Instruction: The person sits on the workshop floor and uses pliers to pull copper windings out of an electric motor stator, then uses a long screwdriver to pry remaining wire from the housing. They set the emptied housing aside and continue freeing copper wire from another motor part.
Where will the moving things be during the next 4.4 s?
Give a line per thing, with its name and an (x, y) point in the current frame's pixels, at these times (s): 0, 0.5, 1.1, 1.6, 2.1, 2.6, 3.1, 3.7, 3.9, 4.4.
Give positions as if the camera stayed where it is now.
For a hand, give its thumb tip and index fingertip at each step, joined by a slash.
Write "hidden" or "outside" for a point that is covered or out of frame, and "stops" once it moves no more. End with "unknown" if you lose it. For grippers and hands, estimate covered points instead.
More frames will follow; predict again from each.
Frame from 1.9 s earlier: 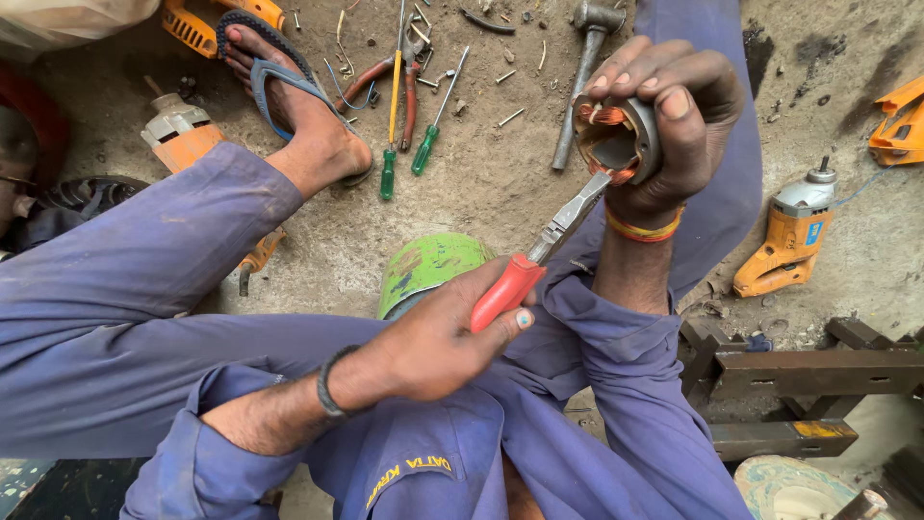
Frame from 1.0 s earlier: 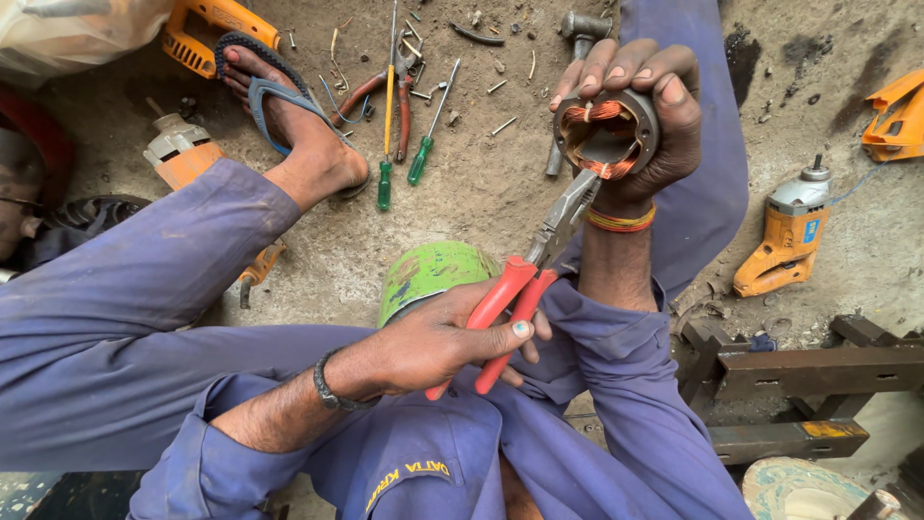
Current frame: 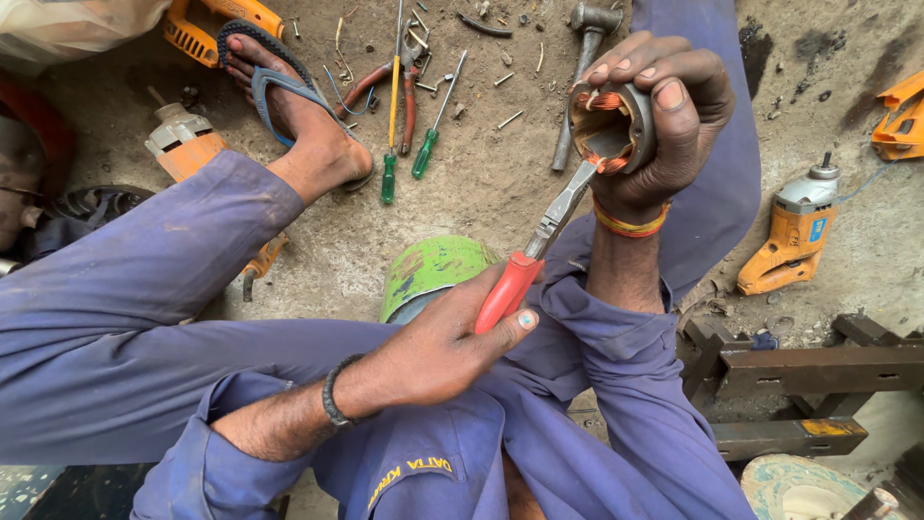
red-handled pliers: (530, 257) (501, 218) (487, 204) (514, 226) (528, 232) (517, 228) (524, 225) (522, 228) (528, 248) (522, 251)
motor stator with copper windings: (611, 127) (594, 113) (581, 100) (622, 89) (609, 94) (618, 84) (606, 88) (601, 95) (597, 118) (587, 129)
left hand: (530, 323)/(531, 280) (485, 236)/(482, 194) (475, 254)/(470, 206) (510, 295)/(519, 273) (527, 289)/(530, 282) (531, 282)/(543, 266) (526, 293)/(532, 263) (513, 284)/(545, 250) (522, 302)/(551, 284) (511, 319)/(522, 295)
right hand: (672, 91)/(646, 89) (612, 81)/(613, 47) (613, 36)/(589, 43) (676, 37)/(652, 34) (660, 44)/(632, 44) (677, 30)/(652, 37) (658, 34)/(634, 38) (649, 37)/(626, 41) (633, 53)/(610, 56) (620, 59)/(597, 80)

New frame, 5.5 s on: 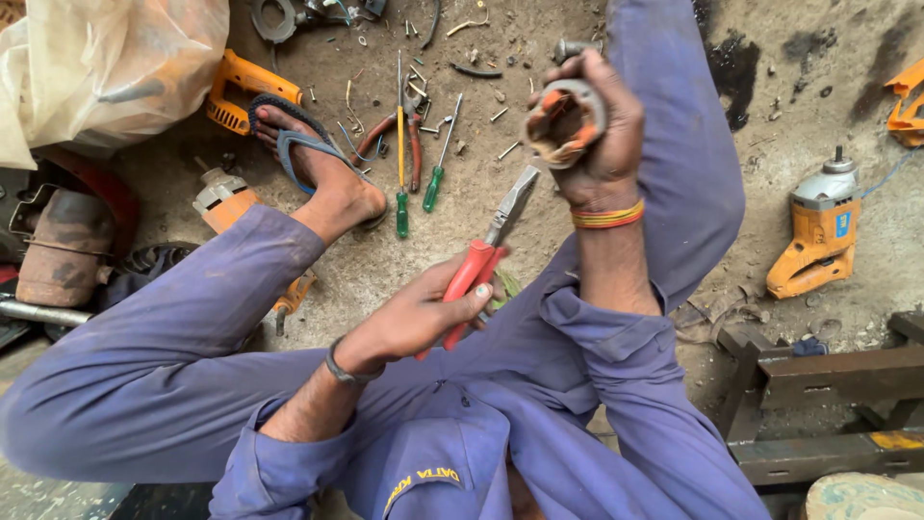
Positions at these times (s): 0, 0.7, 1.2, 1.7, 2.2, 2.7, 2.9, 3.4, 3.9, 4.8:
red-handled pliers: (489, 246) (498, 232) (492, 230) (457, 226) (433, 190) (399, 204) (415, 215) (444, 186) (460, 195) (471, 245)
motor stator with copper windings: (564, 123) (558, 111) (563, 115) (630, 90) (536, 118) (535, 143) (547, 137) (616, 122) (551, 138) (585, 148)
left hand: (485, 298)/(497, 251) (504, 285)/(478, 196) (504, 283)/(495, 228) (465, 258)/(467, 234) (447, 253)/(429, 226) (383, 260)/(395, 213) (400, 266)/(411, 219) (443, 223)/(455, 203) (436, 245)/(443, 204) (471, 320)/(491, 288)
right hand: (601, 53)/(573, 65) (606, 64)/(582, 64) (569, 68)/(568, 65) (695, 29)/(659, 29) (587, 31)/(531, 58) (566, 91)/(533, 78) (576, 84)/(556, 71) (662, 67)/(622, 64) (564, 97)/(554, 71) (641, 127)/(595, 105)

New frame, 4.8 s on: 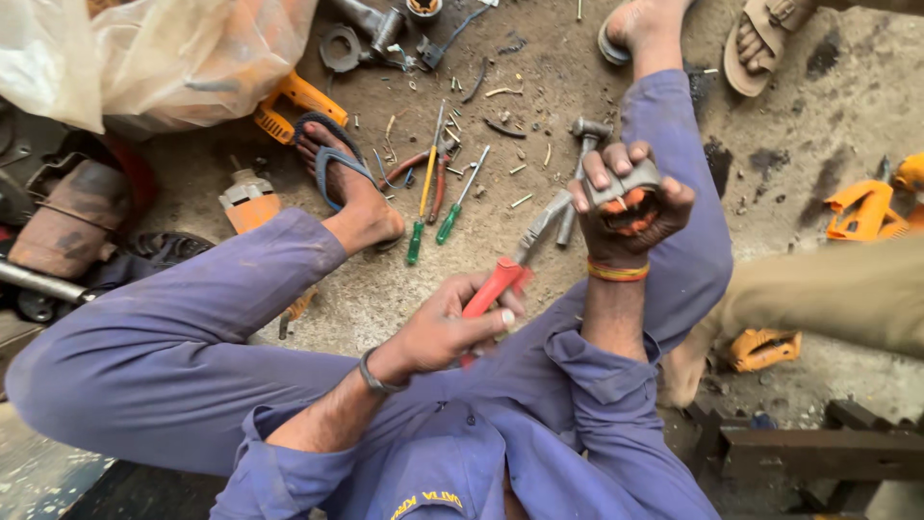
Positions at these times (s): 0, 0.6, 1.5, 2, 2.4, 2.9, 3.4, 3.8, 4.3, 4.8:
red-handled pliers: (513, 266) (497, 247) (494, 268) (473, 261) (475, 240) (492, 206) (496, 255) (498, 230) (523, 236) (533, 232)
motor stator with copper windings: (624, 198) (591, 192) (596, 203) (595, 192) (588, 160) (542, 182) (606, 162) (599, 156) (588, 158) (593, 161)
left hand: (503, 333)/(525, 307) (471, 293)/(484, 248) (472, 297)/(481, 261) (476, 298)/(470, 251) (482, 272)/(463, 224) (515, 200)/(501, 187) (527, 268)/(523, 267) (495, 273)/(487, 236) (511, 296)/(532, 269) (502, 293)/(533, 265)
right hand: (671, 188)/(638, 165) (603, 181)/(587, 152) (639, 186)/(574, 173) (637, 169)/(606, 157) (644, 150)/(597, 127) (562, 171)/(545, 158) (676, 143)/(611, 117) (646, 154)/(607, 129) (637, 148)/(592, 131) (632, 164)/(595, 126)

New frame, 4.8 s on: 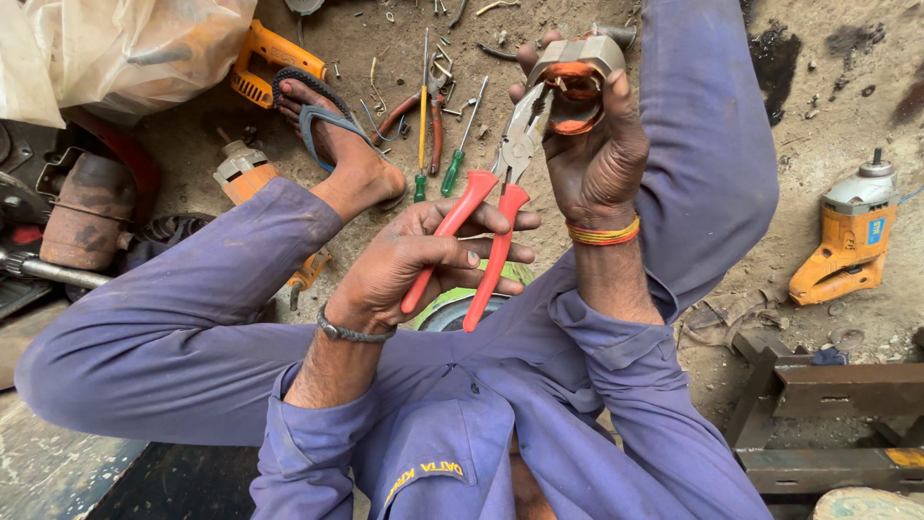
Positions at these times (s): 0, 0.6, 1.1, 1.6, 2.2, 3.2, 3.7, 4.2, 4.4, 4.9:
red-handled pliers: (500, 186) (504, 208) (500, 226) (518, 231) (493, 219) (524, 242) (504, 244) (461, 222) (477, 231) (503, 223)
motor stator with copper windings: (576, 84) (582, 112) (561, 144) (559, 152) (541, 122) (574, 130) (586, 135) (599, 123) (615, 117) (593, 121)
left hand: (469, 263)/(504, 226) (479, 271)/(510, 250) (509, 253)/(505, 276) (540, 253)/(530, 272) (485, 251)/(476, 220) (519, 289)/(508, 269) (494, 284)/(491, 234) (460, 274)/(444, 246) (454, 288)/(465, 241) (477, 279)/(491, 224)
right hand: (623, 81)/(579, 35) (590, 160)/(603, 64) (580, 120)/(566, 109) (579, 114)/(566, 98) (632, 86)/(533, 73) (607, 117)/(556, 85) (633, 125)/(562, 67) (652, 112)/(581, 54) (673, 107)/(599, 52) (636, 123)/(597, 65)

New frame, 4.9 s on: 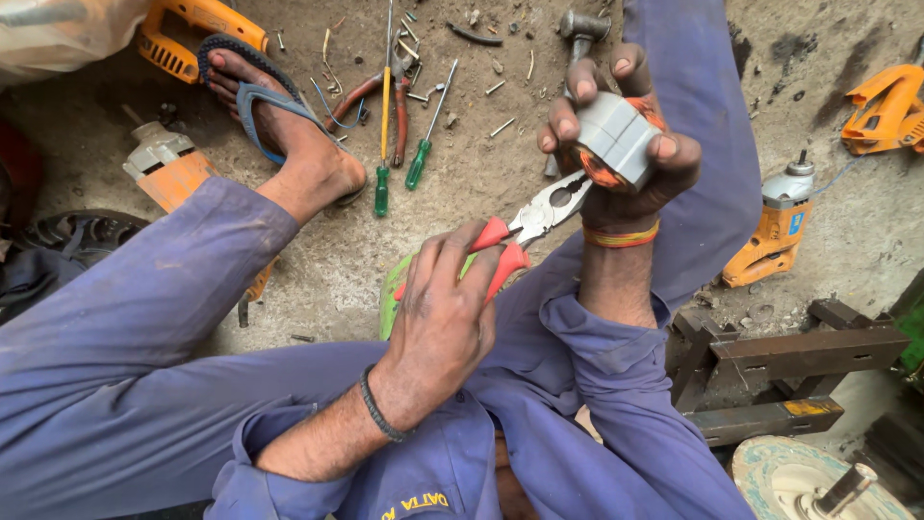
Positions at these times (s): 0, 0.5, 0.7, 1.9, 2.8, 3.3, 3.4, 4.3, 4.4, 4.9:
red-handled pliers: (508, 241) (506, 241) (499, 225) (510, 300) (565, 242) (582, 254) (586, 251) (601, 238) (599, 222) (599, 195)
motor stator with copper windings: (616, 140) (585, 148) (554, 131) (659, 123) (682, 140) (698, 133) (696, 136) (734, 114) (709, 100) (654, 70)
left hand: (478, 301)/(497, 244) (481, 279)/(478, 242) (491, 245)/(479, 217) (518, 342)/(505, 274) (564, 284)/(549, 206) (585, 298)/(567, 211) (592, 293)/(571, 208) (605, 267)/(582, 235) (610, 252)/(579, 225) (610, 249)/(599, 237)
right hand: (665, 146)/(624, 79) (674, 125)/(572, 63) (625, 108)/(539, 66) (722, 116)/(696, 62) (698, 136)/(704, 86) (724, 128)/(724, 80) (719, 134)/(725, 83) (835, 153)/(729, 34) (767, 96)/outside (700, 26)/outside

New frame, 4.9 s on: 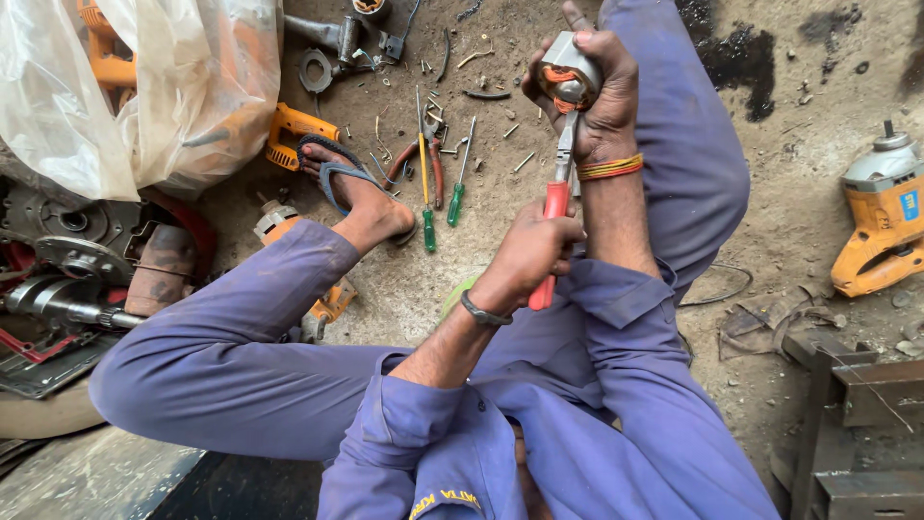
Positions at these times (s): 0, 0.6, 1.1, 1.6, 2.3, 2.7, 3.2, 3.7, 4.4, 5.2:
red-handled pliers: (559, 185) (550, 201) (522, 240) (496, 255) (478, 203) (485, 224) (483, 218) (463, 233) (422, 158) (430, 187)
motor stator with copper windings: (570, 72) (599, 76) (583, 128) (585, 93) (587, 89) (598, 87) (566, 93) (554, 105) (536, 127) (530, 135)
left hand: (579, 231)/(570, 223) (547, 235)/(545, 199) (523, 305)/(532, 275) (499, 294)/(514, 268) (476, 244)/(472, 199) (454, 289)/(495, 239) (457, 288)/(494, 241) (432, 312)/(471, 268) (391, 194)/(386, 163) (400, 208)/(392, 163)
right hand: (583, 28)/outside (631, 40)/(568, 5) (611, 150)/(544, 3) (654, 65)/(557, 24) (678, 42)/(554, 45) (686, 40)/(591, 28) (657, 51)/(559, 38) (644, 56)/(545, 68) (596, 56)/(506, 97) (567, 75)/(510, 95)

